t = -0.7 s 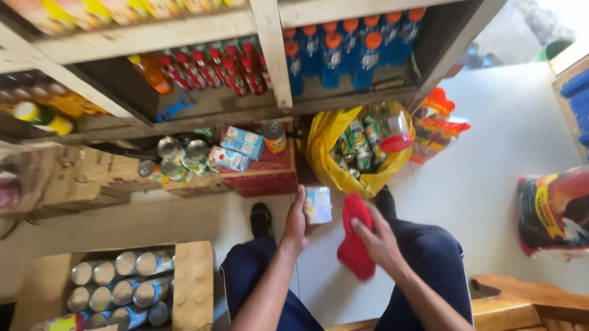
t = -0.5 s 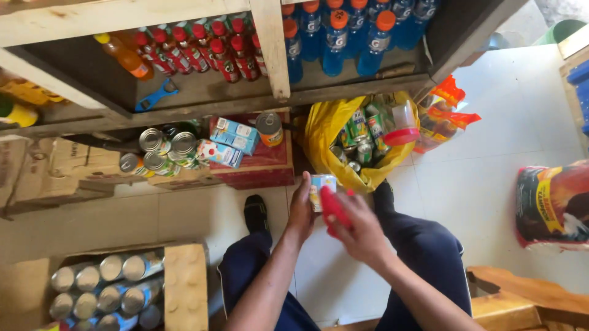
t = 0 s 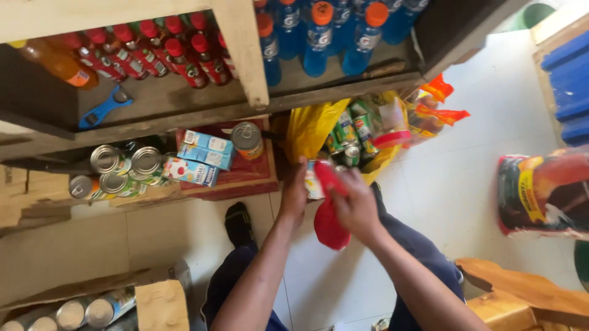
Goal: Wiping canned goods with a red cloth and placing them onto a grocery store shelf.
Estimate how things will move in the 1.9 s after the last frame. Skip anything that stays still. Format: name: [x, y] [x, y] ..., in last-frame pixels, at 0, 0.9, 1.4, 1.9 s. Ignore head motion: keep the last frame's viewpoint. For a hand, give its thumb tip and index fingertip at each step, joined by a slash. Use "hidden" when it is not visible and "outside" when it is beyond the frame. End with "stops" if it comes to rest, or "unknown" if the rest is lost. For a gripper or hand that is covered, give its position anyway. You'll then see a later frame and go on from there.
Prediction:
small light blue carton: [315, 180] [288, 160] [306, 158] [294, 150]
red cloth: [330, 210] [307, 164] [326, 163] [315, 156]
left hand: [306, 157]/[311, 161] [286, 146]/[292, 147] [300, 143]/[305, 145] [290, 138]/[292, 137]
right hand: [329, 188]/[325, 168] [305, 170]/[308, 146] [328, 152]/[328, 144] [313, 161]/[317, 133]

